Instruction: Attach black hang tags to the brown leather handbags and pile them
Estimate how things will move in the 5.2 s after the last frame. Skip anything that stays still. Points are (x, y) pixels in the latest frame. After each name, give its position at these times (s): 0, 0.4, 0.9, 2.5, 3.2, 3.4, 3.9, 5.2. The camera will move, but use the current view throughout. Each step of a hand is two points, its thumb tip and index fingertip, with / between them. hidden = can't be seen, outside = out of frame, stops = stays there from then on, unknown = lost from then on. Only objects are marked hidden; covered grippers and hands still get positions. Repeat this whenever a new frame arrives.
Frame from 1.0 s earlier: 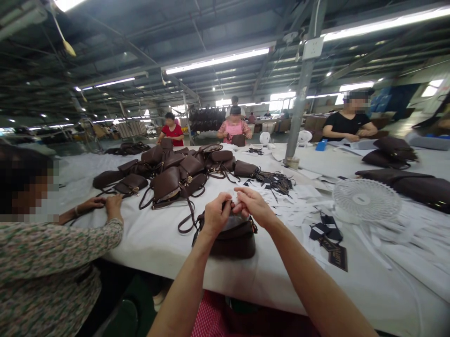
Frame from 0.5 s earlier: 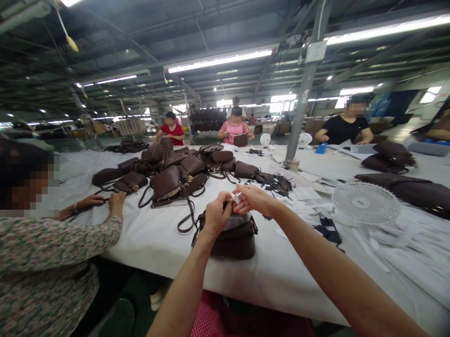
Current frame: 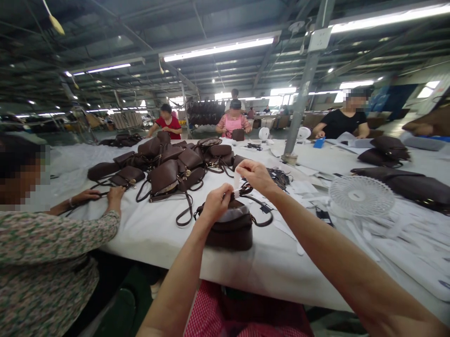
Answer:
brown leather handbag: (229, 227) (228, 227) (229, 224) (231, 227) (230, 219) (232, 217) (230, 221) (240, 218)
left hand: (231, 192)/(233, 195) (228, 195)/(232, 186) (226, 220)/(225, 212) (223, 226)/(223, 230) (226, 232)/(223, 221) (233, 226)/(225, 218) (226, 203)/(227, 200) (247, 211)/(247, 207)
right hand: (236, 172)/(236, 176) (231, 163)/(233, 168) (228, 195)/(236, 198) (238, 227)/(236, 226) (229, 210)/(231, 214) (245, 204)/(242, 200) (229, 199)/(229, 200) (253, 205)/(247, 202)

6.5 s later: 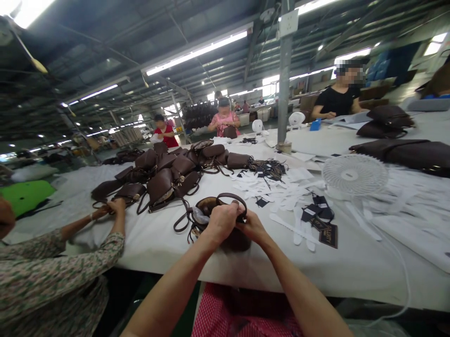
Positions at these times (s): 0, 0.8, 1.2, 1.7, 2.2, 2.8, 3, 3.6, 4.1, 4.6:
brown leather handbag: (225, 227) (246, 229) (244, 222) (231, 222) (223, 225) (225, 223) (227, 221) (231, 225) (230, 223) (234, 222)
left hand: (236, 209)/(234, 210) (238, 214)/(230, 217) (242, 206)/(240, 212) (213, 213)/(217, 211) (216, 224)/(221, 214) (224, 218)/(224, 217) (225, 215)/(225, 217) (226, 216)/(226, 222) (228, 216)/(228, 221) (227, 212)/(227, 204)
right hand: (231, 222)/(234, 217) (259, 222)/(264, 221) (260, 206)/(260, 200) (237, 207)/(236, 208) (226, 217)/(222, 216) (225, 220)/(227, 229) (229, 211)/(229, 217) (234, 202)/(237, 196) (222, 200)/(230, 197) (238, 205)/(234, 204)

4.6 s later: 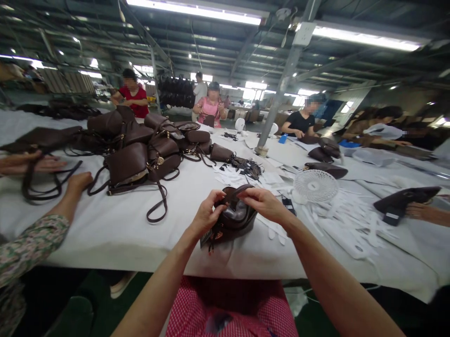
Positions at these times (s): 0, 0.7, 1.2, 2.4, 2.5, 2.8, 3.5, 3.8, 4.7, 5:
brown leather handbag: (233, 218) (238, 215) (245, 213) (244, 216) (243, 217) (247, 217) (237, 219) (244, 221) (248, 207) (241, 213)
left hand: (225, 207)/(226, 199) (234, 217)/(230, 207) (232, 209)/(239, 196) (258, 214)/(262, 207) (259, 213)/(260, 210) (260, 204)/(257, 208) (255, 205)/(256, 208) (241, 197)/(240, 201) (235, 212)/(238, 207) (229, 212)/(235, 205)
right hand: (242, 201)/(236, 200) (246, 204)/(249, 205) (255, 207)/(255, 202) (265, 211)/(256, 208) (265, 210)/(257, 208) (275, 215)/(273, 213) (257, 210)/(249, 206) (262, 208)/(255, 205) (264, 196)/(263, 192) (251, 197)/(248, 193)

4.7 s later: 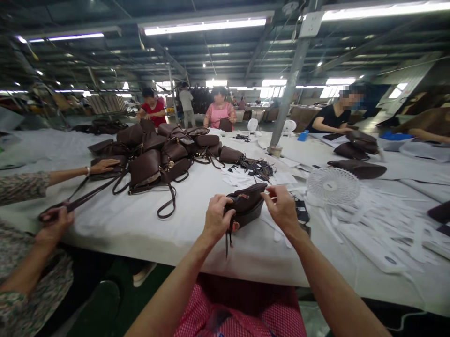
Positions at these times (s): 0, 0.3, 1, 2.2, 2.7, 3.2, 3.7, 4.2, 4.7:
left hand: (230, 210)/(234, 205) (225, 210)/(230, 204) (234, 206)/(240, 203) (246, 208)/(250, 206) (246, 205)/(249, 204) (246, 205)/(249, 200) (245, 202)/(253, 198) (247, 197)/(250, 198) (248, 195)/(250, 199)
right hand: (261, 195)/(261, 191) (247, 195)/(245, 192) (241, 195)/(241, 196) (251, 196)/(252, 196) (252, 189)/(251, 194) (249, 190)/(251, 193) (265, 193)/(257, 192) (258, 189)/(254, 192) (254, 189)/(252, 191)

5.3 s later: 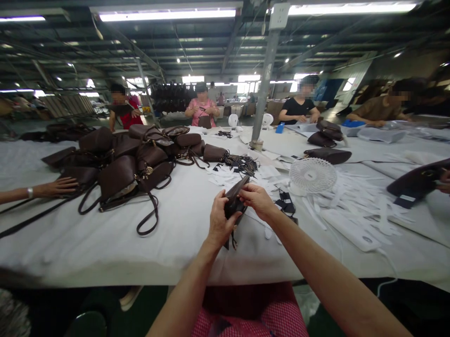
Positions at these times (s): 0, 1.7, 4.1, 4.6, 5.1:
brown leather handbag: (234, 204) (235, 211) (292, 152) stops
brown leather handbag: (117, 180) (117, 180) (98, 130) (211, 186) (218, 191)
left hand: (240, 213)/(232, 202) (208, 201)/(212, 194) (103, 139)/(106, 147) (204, 193)/(204, 199) (213, 196)/(213, 202)
right hand: (237, 191)/(238, 192) (241, 212)/(233, 196) (256, 245)/(255, 249) (239, 202)/(242, 198) (231, 193)/(227, 196)

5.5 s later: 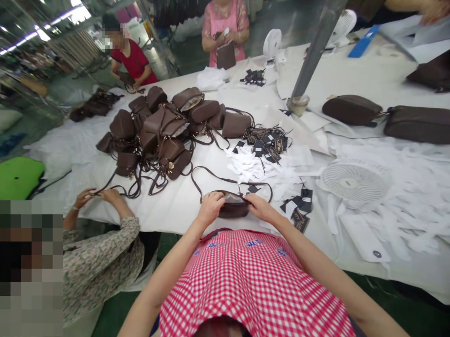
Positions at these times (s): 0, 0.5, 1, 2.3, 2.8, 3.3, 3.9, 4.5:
brown leather handbag: (232, 205) (218, 187) (230, 189) (218, 192) (213, 202) stops
left hand: (222, 203)/(224, 204) (214, 188)/(216, 184) (212, 191)/(223, 182) (231, 208)/(233, 213) (207, 202)/(206, 196) (203, 204)/(205, 198) (199, 208)/(200, 199) (195, 204)/(197, 200)
right hand: (247, 204)/(241, 201) (234, 219)/(225, 213) (297, 219)/(308, 219) (234, 210)/(228, 197) (207, 202)/(211, 206) (200, 193)/(207, 192) (199, 197)/(206, 197) (200, 200)/(205, 197)

